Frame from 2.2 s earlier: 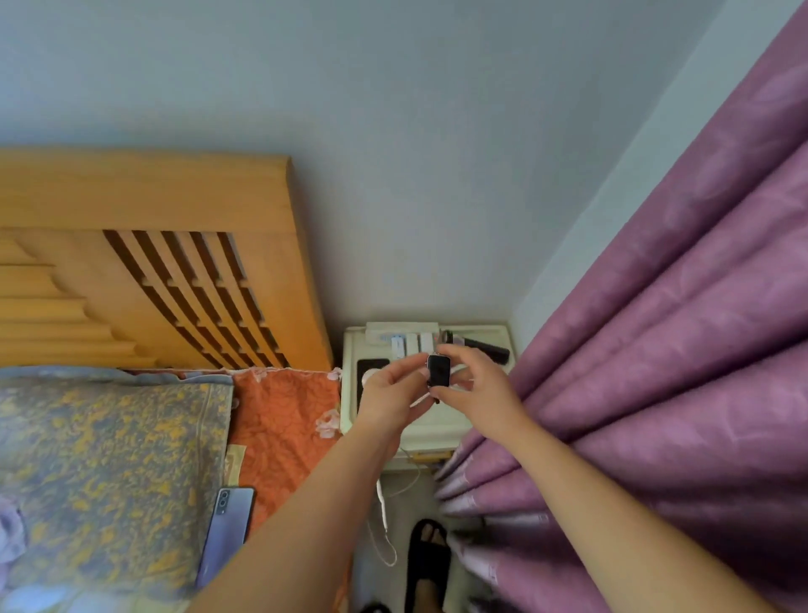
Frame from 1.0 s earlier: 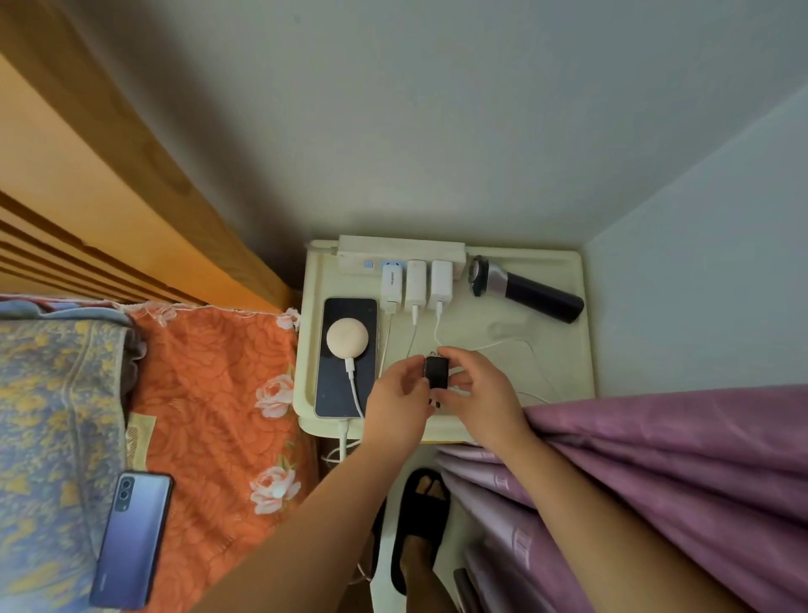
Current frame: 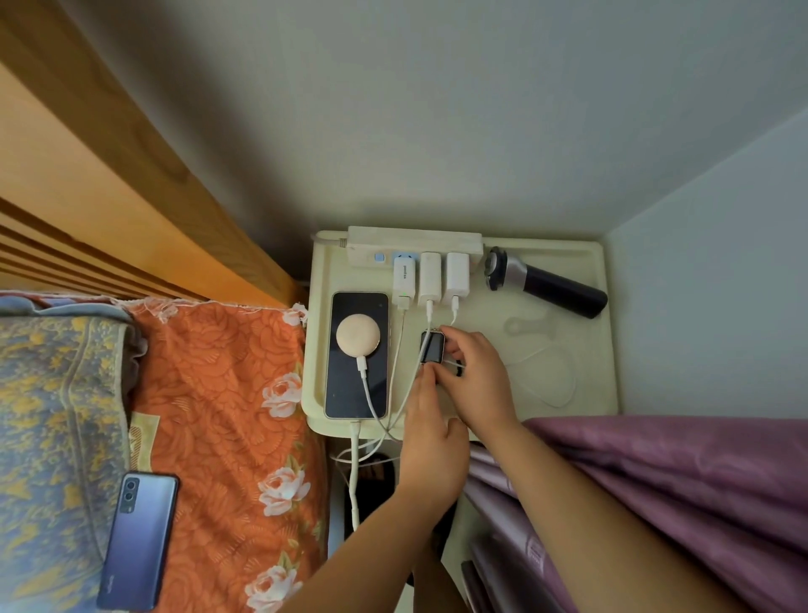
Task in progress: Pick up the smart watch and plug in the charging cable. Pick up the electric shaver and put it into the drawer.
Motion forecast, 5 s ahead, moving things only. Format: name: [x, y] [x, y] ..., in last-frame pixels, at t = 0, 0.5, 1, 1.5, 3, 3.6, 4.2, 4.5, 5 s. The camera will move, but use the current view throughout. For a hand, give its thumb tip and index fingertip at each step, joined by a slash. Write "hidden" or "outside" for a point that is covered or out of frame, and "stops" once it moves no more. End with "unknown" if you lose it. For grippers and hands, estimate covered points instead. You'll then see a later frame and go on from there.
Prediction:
black and silver electric shaver: [547, 286] [547, 286] [547, 286] [547, 286] [562, 278] [516, 476] [515, 462] [528, 466] [529, 464]
left hand: [448, 419]/[427, 358] [453, 422]/[434, 362] [452, 424]/[434, 359] [466, 423]/[449, 359] [450, 330]/[449, 321] [449, 518]/[441, 509] [452, 472]/[453, 469] [464, 468]/[467, 467] [461, 443]/[459, 440]
right hand: [432, 360]/[439, 323] [440, 363]/[449, 325] [444, 370]/[453, 332] [572, 326]/[570, 310] [562, 307]/[575, 266] [519, 507]/[524, 470] [512, 482]/[521, 452] [524, 488]/[535, 460] [524, 487]/[536, 456]

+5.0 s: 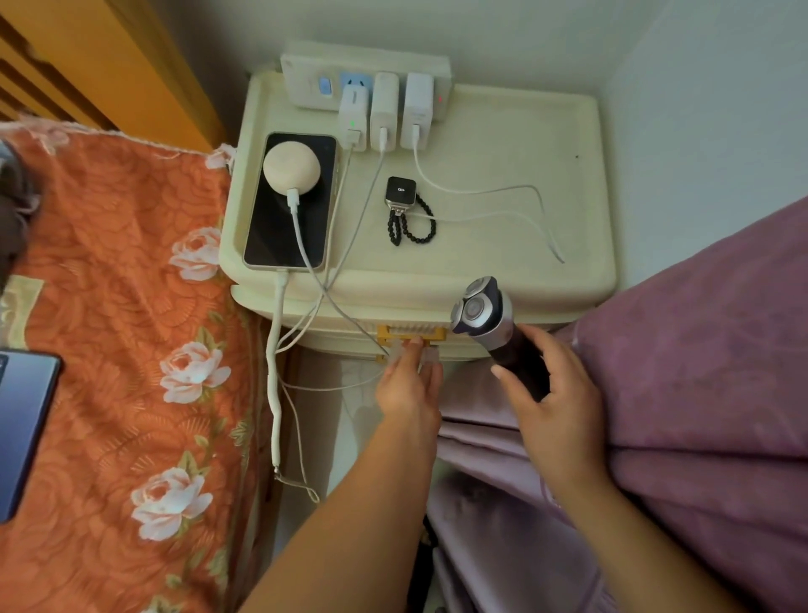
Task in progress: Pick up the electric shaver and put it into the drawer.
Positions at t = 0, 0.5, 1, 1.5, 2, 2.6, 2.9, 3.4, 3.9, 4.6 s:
black and silver electric shaver: [505, 340] [514, 354] [521, 369] [506, 365] [458, 345] [467, 338] [470, 338] [463, 342] [478, 333] [483, 335]
cream plastic drawer with yellow handle: [412, 320] [412, 325] [410, 360] [408, 371] [415, 377] stops
left hand: [425, 340]/[424, 337] [419, 347]/[423, 347] [418, 397]/[426, 394] [415, 415]/[426, 417] [438, 487]/[440, 501] [402, 360]/[414, 349] [386, 351]/[412, 338] [364, 347]/[390, 340] [381, 341]/[398, 348] [424, 334]/[432, 333]
right hand: [498, 366]/[513, 326] [507, 380]/[524, 340] [515, 399]/[536, 358] [509, 400]/[528, 356] [481, 377]/[476, 330] [482, 358]/[478, 316] [483, 353]/[479, 321] [477, 355]/[466, 328] [519, 348]/[507, 343] [544, 378]/[528, 369]

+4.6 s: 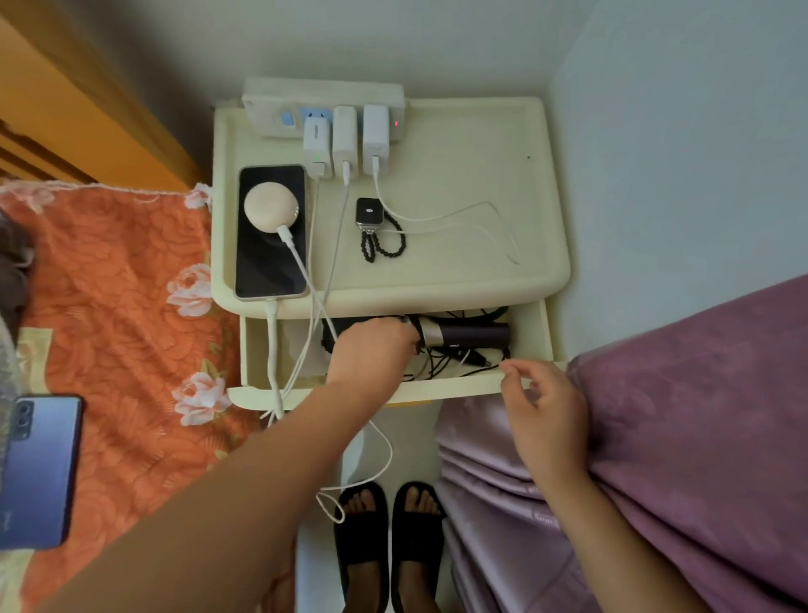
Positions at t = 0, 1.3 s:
cream plastic drawer with yellow handle: [410, 377] [395, 346]
left hand: [405, 339]/[413, 335] [361, 363]/[330, 365]
right hand: [511, 368]/[498, 360] [444, 345]/[440, 343]

